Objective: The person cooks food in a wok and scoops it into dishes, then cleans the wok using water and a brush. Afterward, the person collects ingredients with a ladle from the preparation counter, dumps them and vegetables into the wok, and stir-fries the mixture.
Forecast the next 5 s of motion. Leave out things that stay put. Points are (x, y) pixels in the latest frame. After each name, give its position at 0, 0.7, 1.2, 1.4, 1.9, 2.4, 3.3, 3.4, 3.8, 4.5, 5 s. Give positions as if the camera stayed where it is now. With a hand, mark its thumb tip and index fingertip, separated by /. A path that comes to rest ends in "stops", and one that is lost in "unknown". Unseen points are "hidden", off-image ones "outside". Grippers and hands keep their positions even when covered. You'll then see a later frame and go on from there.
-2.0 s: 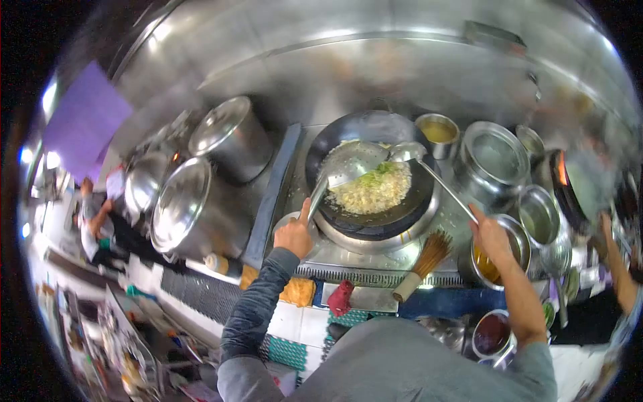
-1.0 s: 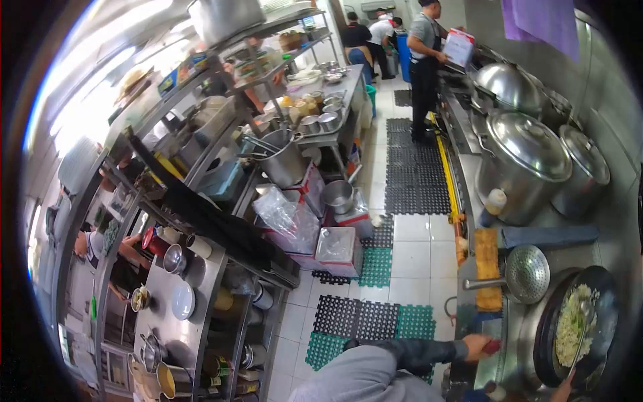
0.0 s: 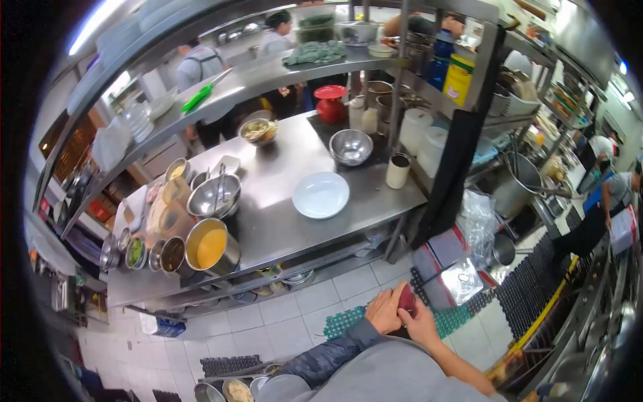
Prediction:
red cloth: (406, 299) (383, 232) (315, 262) (315, 272) hidden hidden outside outside outside stops
left hand: (404, 314)/(402, 283) (366, 229)/(366, 219) (322, 255)/(319, 250) (321, 268)/(322, 265) (341, 286)/(343, 287) (398, 331)/(399, 331) outside outside unknown
right hand: (401, 311)/(407, 298) (402, 231)/(395, 227) (311, 212)/(313, 208) (320, 227)/(319, 223) (292, 106)/(256, 93) (399, 314)/(394, 296) unknown

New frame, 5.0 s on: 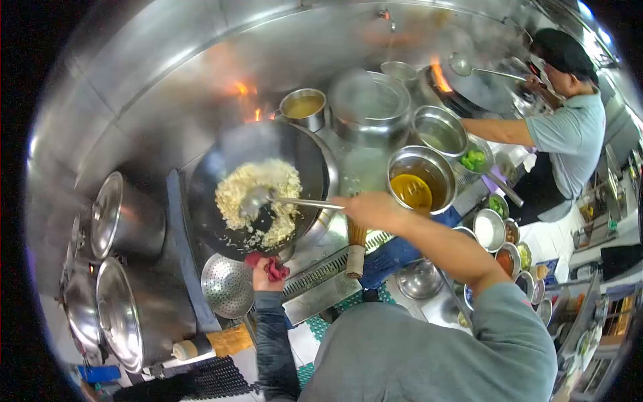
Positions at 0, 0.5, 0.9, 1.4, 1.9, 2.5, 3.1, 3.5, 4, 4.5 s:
black wok: (258, 191) (261, 201) (258, 193) (251, 209) (265, 196) (257, 196) (205, 197) (215, 200) (241, 198) (251, 215)
long metal ladle with wooden handle: (309, 203) (306, 215) (307, 209) (300, 234) (312, 217) (324, 234) (265, 150) (248, 162) (276, 180) (292, 170)
red cloth: (268, 265) (281, 290) (273, 277) (269, 268) (276, 278) (272, 281) (288, 324) (278, 242) (294, 262) (302, 301)
fried rice: (258, 199) (253, 188) (252, 182) (262, 205) (260, 189) (248, 184) (245, 198) (252, 194) (264, 205) (251, 185)
left hand: (268, 259)/(270, 258) (282, 288)/(283, 291) (274, 275)/(275, 273) (264, 257)/(267, 257) (274, 272)/(274, 272) (270, 271)/(272, 271) (289, 312)/(293, 308) (281, 247)/(271, 236) (300, 265)/(288, 262) (305, 298)/(294, 292)
right hand: (348, 214)/(342, 202) (351, 231)/(339, 217) (349, 223)/(338, 207) (365, 225)/(350, 217) (350, 227)/(342, 214) (355, 249)/(342, 241) (202, 112)/(198, 108) (225, 130)/(233, 132) (253, 168)/(270, 183) (260, 161)/(278, 177)

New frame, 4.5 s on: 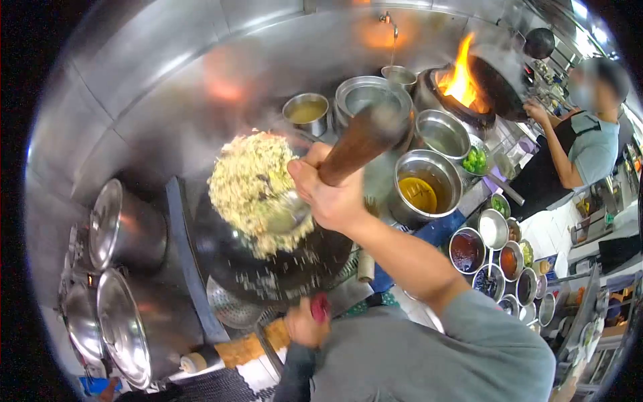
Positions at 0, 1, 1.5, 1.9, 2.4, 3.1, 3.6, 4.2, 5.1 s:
black wok: (274, 223) (257, 208) (255, 222) (248, 198) (245, 198) (255, 234) (276, 240) (260, 206) (261, 205)
long metal ladle with wooden handle: (323, 176) (295, 215) (294, 217) (282, 163) (260, 171) (277, 188) (334, 191) (294, 202) (318, 190)
red cloth: (320, 308) (302, 280) (300, 310) (288, 251) (314, 338) (303, 302) (301, 316) (306, 282) (299, 294)
fried rice: (258, 191) (262, 208) (254, 197) (234, 215) (244, 202) (265, 238) (267, 215) (257, 197) (256, 192)
left hand: (322, 304)/(311, 299) (310, 280)/(298, 279) (306, 301)/(294, 296) (292, 255)/(280, 247) (318, 329)/(311, 326) (309, 298)/(294, 289) (311, 311)/(298, 304) (314, 282)/(302, 281) (309, 292)/(297, 287)
right hand: (290, 166)/(310, 183) (292, 200)/(306, 215) (305, 194)/(324, 211) (335, 65)/(352, 101) (254, 113)/(258, 120) (272, 99)/(282, 125) (297, 160)/(325, 185) (290, 180)/(302, 197) (312, 163)/(326, 181)

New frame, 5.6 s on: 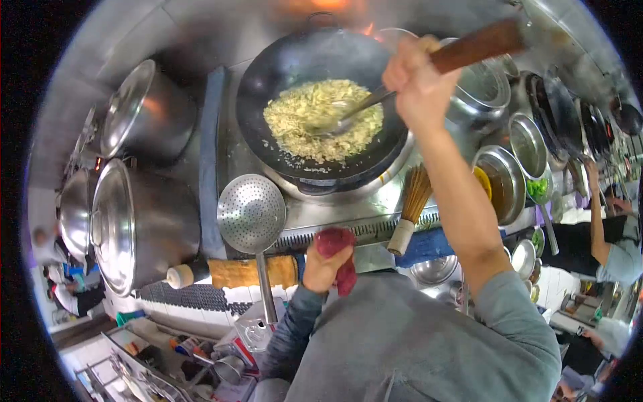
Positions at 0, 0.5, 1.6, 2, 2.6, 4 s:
black wok: (323, 107) (318, 104) (351, 168) (343, 152) (334, 152) (356, 182)
long metal ladle with wooden handle: (392, 88) (357, 76) (482, 208) (425, 185) (387, 220) (446, 261)
red cloth: (338, 255) (325, 200) (344, 238) (345, 230) (329, 254) (334, 262)
fried rice: (323, 121) (318, 114) (334, 157) (332, 146) (323, 127) (365, 185)
left hand: (350, 250)/(348, 242) (329, 201)/(319, 184) (356, 237)/(342, 225) (352, 234)/(342, 224) (339, 259)/(328, 242) (350, 265)/(335, 247)
right hand: (403, 44)/(414, 62) (350, 35)/(364, 53) (471, 163)/(468, 203) (415, 154)/(419, 181) (410, 258)/(402, 231) (503, 292)/(486, 270)

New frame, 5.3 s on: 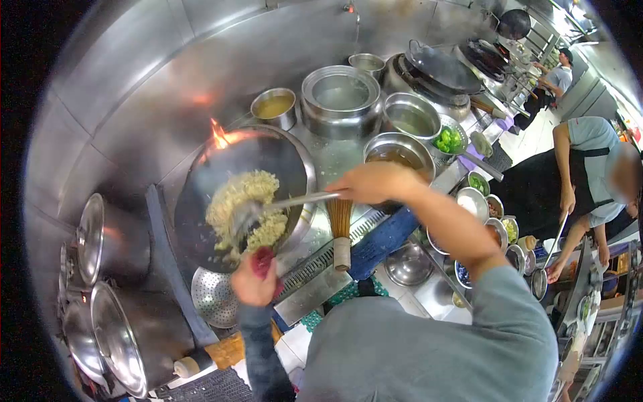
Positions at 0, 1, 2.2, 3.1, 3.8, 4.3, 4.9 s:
black wok: (242, 204) (216, 187) (245, 208) (236, 185) (241, 203) (257, 210) (226, 199)
long metal ladle with wooden handle: (301, 200) (274, 202) (306, 215) (293, 236) (286, 223) (344, 251) (286, 221)
red cloth: (263, 264) (276, 296) (260, 282) (245, 255) (261, 291) (284, 289) (256, 276)
fried rice: (245, 211) (215, 203) (242, 214) (239, 201) (232, 186) (269, 230) (217, 189)
left hand: (274, 260)/(263, 258) (253, 285)/(270, 280) (257, 273)/(257, 279) (239, 243)/(244, 244) (261, 287)/(265, 285) (271, 274)/(274, 271) (258, 268)/(260, 265)
right hand: (344, 198)/(330, 192) (301, 219)/(298, 206) (344, 207)/(330, 203) (354, 256)/(340, 240) (333, 246)/(318, 229) (359, 277)/(350, 250) (306, 236)/(294, 231)

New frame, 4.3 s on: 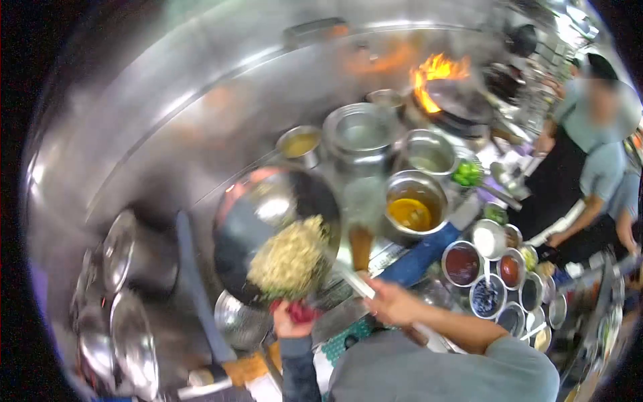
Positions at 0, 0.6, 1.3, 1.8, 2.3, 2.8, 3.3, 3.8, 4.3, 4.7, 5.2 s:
black wok: (277, 239) (250, 228) (333, 391) outside hidden outside outside outside outside outside hidden
long metal ladle with wooden handle: (354, 279) (304, 250) outside hidden hidden hidden outside outside outside outside hidden
red cloth: (298, 312) (274, 297) (349, 395) outside outside outside outside outside outside outside outside
fried rice: (288, 258) (243, 219) (324, 383) outside outside outside outside outside outside outside outside
left hand: (288, 297)/(291, 294) (276, 291)/(278, 288) outside outside outside outside outside outside outside outside outside
right hand: (365, 302)/(360, 278) (320, 264)/(311, 260) outside unknown

